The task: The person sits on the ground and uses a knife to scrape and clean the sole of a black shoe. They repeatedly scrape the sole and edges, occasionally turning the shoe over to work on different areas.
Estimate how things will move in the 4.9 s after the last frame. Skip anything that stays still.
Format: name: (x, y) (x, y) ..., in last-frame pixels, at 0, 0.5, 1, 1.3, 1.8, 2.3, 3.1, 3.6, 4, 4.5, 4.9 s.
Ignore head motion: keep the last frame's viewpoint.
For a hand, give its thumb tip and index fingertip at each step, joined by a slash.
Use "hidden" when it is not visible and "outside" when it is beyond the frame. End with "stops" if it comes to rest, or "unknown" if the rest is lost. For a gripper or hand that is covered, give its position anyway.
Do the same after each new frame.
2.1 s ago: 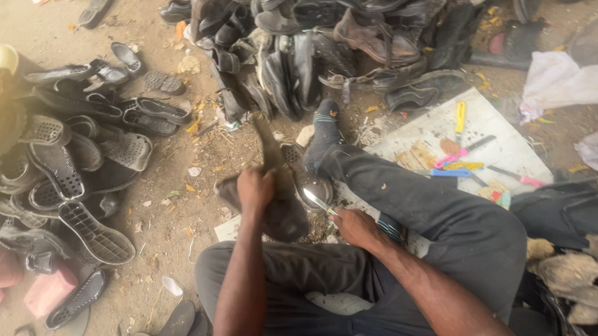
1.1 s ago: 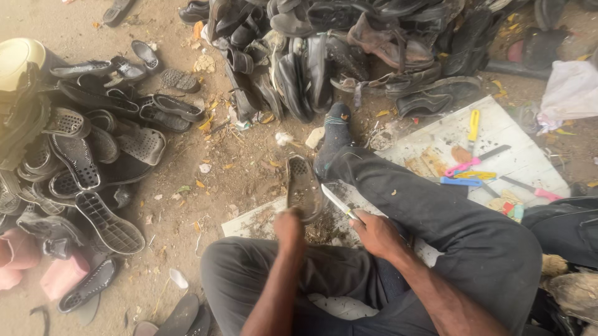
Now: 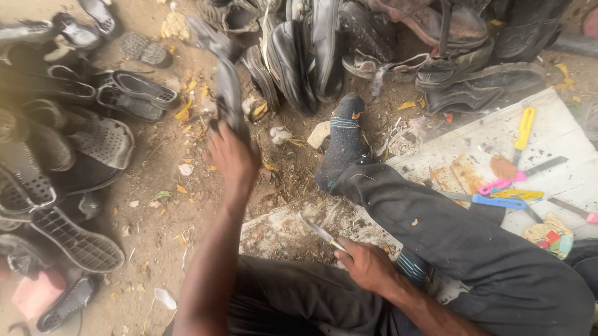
knife with pale handle: (325, 235) (336, 234) (308, 228) (300, 228) (315, 240) (307, 236) (297, 253) (298, 258) (322, 237) (326, 248) (324, 260)
black lace-up shoe: (231, 105) (284, 199) (286, 203) (282, 206) (286, 208) (285, 203) (287, 203) (291, 207) (289, 198) (290, 200) (292, 202)
small grey heeled shoe: (213, 39) (200, 92) stops
left hand: (247, 141)/(228, 123) (281, 222)/(268, 212) (288, 223)/(288, 223) (288, 224)/(289, 220) (294, 221)/(289, 218) (294, 219)/(289, 218) (289, 216)/(290, 218) (291, 229)/(283, 231) (316, 224)/(311, 225) (311, 221)/(311, 223) (311, 221)/(314, 226)
right hand: (336, 251)/(339, 248) (345, 255)/(350, 247) (318, 243)/(318, 229) (314, 247)/(312, 230) (322, 255)/(323, 245) (316, 249)/(313, 251) (298, 265)/(302, 275) (295, 266)/(299, 267) (325, 247)/(326, 246) (328, 257)/(332, 257) (323, 272)/(325, 271)

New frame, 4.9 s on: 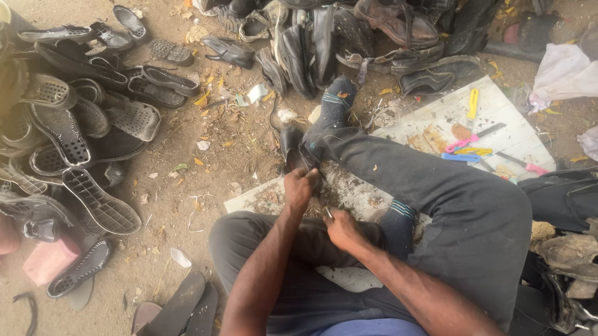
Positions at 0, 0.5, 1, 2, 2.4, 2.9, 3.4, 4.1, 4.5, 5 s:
knife with pale handle: (326, 207) (320, 200) (317, 203) (333, 201) (335, 217) (348, 187) (334, 187) (338, 188) (344, 179) (338, 177)
black lace-up shoe: (298, 156) (299, 162) (302, 165) (300, 167) (296, 159) (307, 158) (296, 163) (292, 174) (298, 174) (301, 173)
black insole with red edge: hidden hidden hidden (287, 151) outside (535, 307) stops
left hand: (315, 169)/(318, 175) (311, 167)/(314, 169) (300, 160)/(306, 164) (298, 159)/(296, 151) (331, 192)/(333, 162) (327, 178)/(317, 173) (327, 172)/(318, 175) (312, 158)/(310, 167) (323, 183)/(318, 163) (321, 166)/(321, 169)
right hand: (326, 217)/(327, 218) (318, 207)/(319, 207) (313, 207)/(311, 212) (333, 220)/(340, 218) (329, 221)/(336, 220) (344, 198)/(347, 206) (341, 197)/(340, 203) (342, 194)/(345, 194) (349, 187)/(349, 194) (342, 182)/(339, 190)

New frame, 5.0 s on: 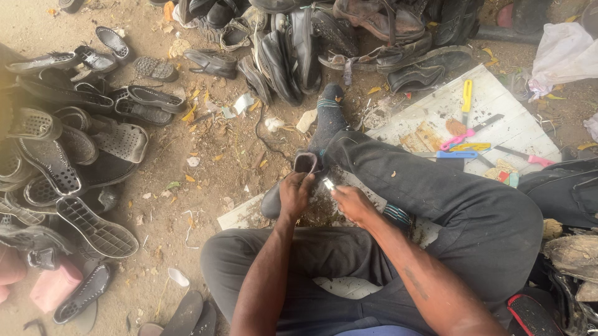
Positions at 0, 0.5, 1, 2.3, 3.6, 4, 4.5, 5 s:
knife with pale handle: (329, 185) (323, 190) (317, 198) (329, 198) (332, 231) (328, 242) (330, 214) (307, 189)
black lace-up shoe: (291, 185) (288, 184) (284, 183) (298, 176) (313, 185) (317, 187) (291, 185) (284, 185)
left hand: (311, 176)/(311, 177) (308, 174)/(305, 176) (302, 173)/(302, 174) (310, 188)/(311, 189) (320, 186)/(326, 184) (314, 186)/(317, 186) (301, 193)/(294, 188) (288, 192)/(279, 185)
right hand: (334, 190)/(331, 198) (324, 193)/(320, 193) (319, 209)/(317, 216) (339, 211)/(340, 219) (333, 243)/(333, 253) (323, 254)/(327, 260) (337, 238)/(335, 225) (311, 204)/(313, 189)

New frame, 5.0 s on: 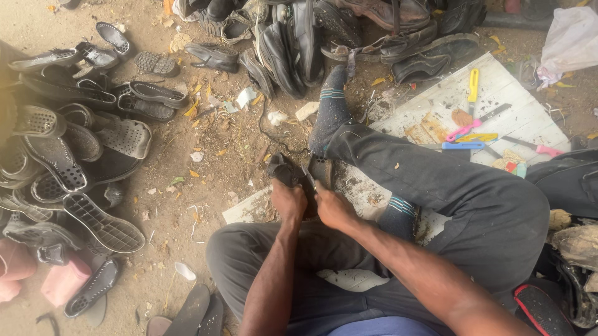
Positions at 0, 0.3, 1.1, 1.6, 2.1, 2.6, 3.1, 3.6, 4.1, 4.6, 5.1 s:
knife with pale handle: (313, 183) (306, 185) (317, 217) (354, 213) (332, 194) (345, 170) (326, 176) (338, 160) (350, 165) (334, 181) (305, 185)
black lace-up shoe: (290, 179) (286, 184) (278, 220) (251, 231) hidden hidden hidden hidden hidden hidden hidden
black leather loafer: (282, 61) (282, 61) (282, 61) (282, 61) (282, 61) (282, 61) (282, 61) (272, 127) (295, 180) (295, 170) (294, 177)
left hand: (294, 186)/(285, 179) (291, 187)/(282, 182) (294, 228)/(281, 221) (266, 248)/(245, 241) (402, 187)/(382, 168) (292, 196)/(304, 205) (280, 79)/(266, 86) (287, 140)/(281, 140) (276, 184)/(273, 177) (293, 171)/(295, 182) (296, 191)/(295, 192)
right hand: (318, 198)/(319, 182) (315, 198)/(314, 186) (339, 229)/(329, 215) (376, 231)/(366, 213) (348, 211)/(345, 193) (358, 194)/(358, 176) (339, 196)/(338, 182) (346, 182)/(344, 167) (358, 191)/(358, 172) (349, 208)/(348, 188) (322, 201)/(319, 184)

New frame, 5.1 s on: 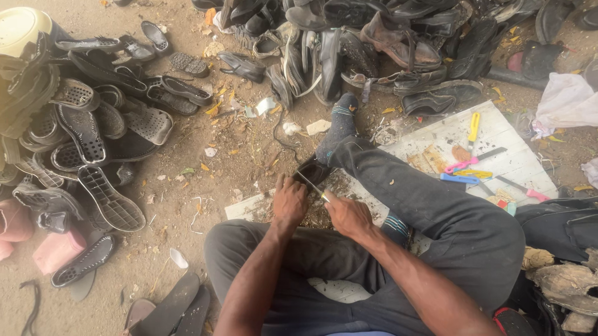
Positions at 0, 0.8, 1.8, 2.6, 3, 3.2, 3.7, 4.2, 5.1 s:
knife with pale handle: (315, 188) (320, 197) (320, 195) (339, 225) (341, 237) (345, 228) (335, 239) (332, 226) (354, 197)
black leather loafer: (306, 178) (305, 178) (313, 176) (331, 187) (335, 190) (340, 189) (339, 192) (342, 192) (318, 180)
left hand: (304, 193)/(303, 194) (304, 188)/(305, 189) (309, 191)/(306, 187) (332, 196)/(331, 196) (339, 198)/(340, 198) (340, 198)/(341, 195) (342, 199)/(345, 198) (347, 198)/(351, 198) (347, 185)/(345, 182)
right hand: (327, 204)/(327, 189) (329, 215)/(330, 200) (323, 201)/(327, 204) (336, 231)/(337, 231) (342, 248)/(341, 243) (340, 239)/(339, 235) (330, 246)/(327, 252) (330, 225)/(323, 229) (355, 202)/(357, 206)

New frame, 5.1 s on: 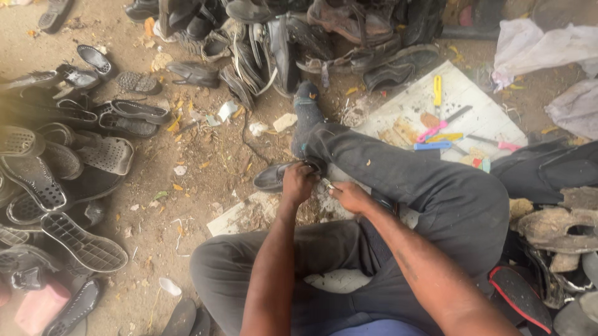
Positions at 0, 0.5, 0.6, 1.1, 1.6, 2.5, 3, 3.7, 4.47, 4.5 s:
knife with pale handle: (327, 184) (318, 188) (320, 195) (318, 181) (307, 173) (310, 213) (319, 195) (321, 223) (328, 210) (328, 217)
black leather loafer: (285, 176) (286, 174) (287, 173) (289, 169) (290, 173) (287, 167) (289, 168) (300, 177) (296, 187) (296, 187)
left hand: (316, 174)/(314, 171) (307, 163)/(305, 160) (304, 159)/(302, 157) (304, 169)/(295, 166) (286, 164)/(291, 167) (296, 171)/(286, 166) (305, 174)/(293, 179) (300, 167)/(297, 180) (279, 186)/(263, 169) (281, 183)/(270, 164)
right hand: (328, 189)/(332, 192) (318, 194)/(321, 190) (318, 202)/(320, 199) (318, 184)/(317, 178) (312, 184)/(313, 182) (315, 225)/(319, 222) (316, 197)/(321, 197) (324, 237)/(327, 234) (325, 225)/(329, 217) (325, 224)/(328, 217)

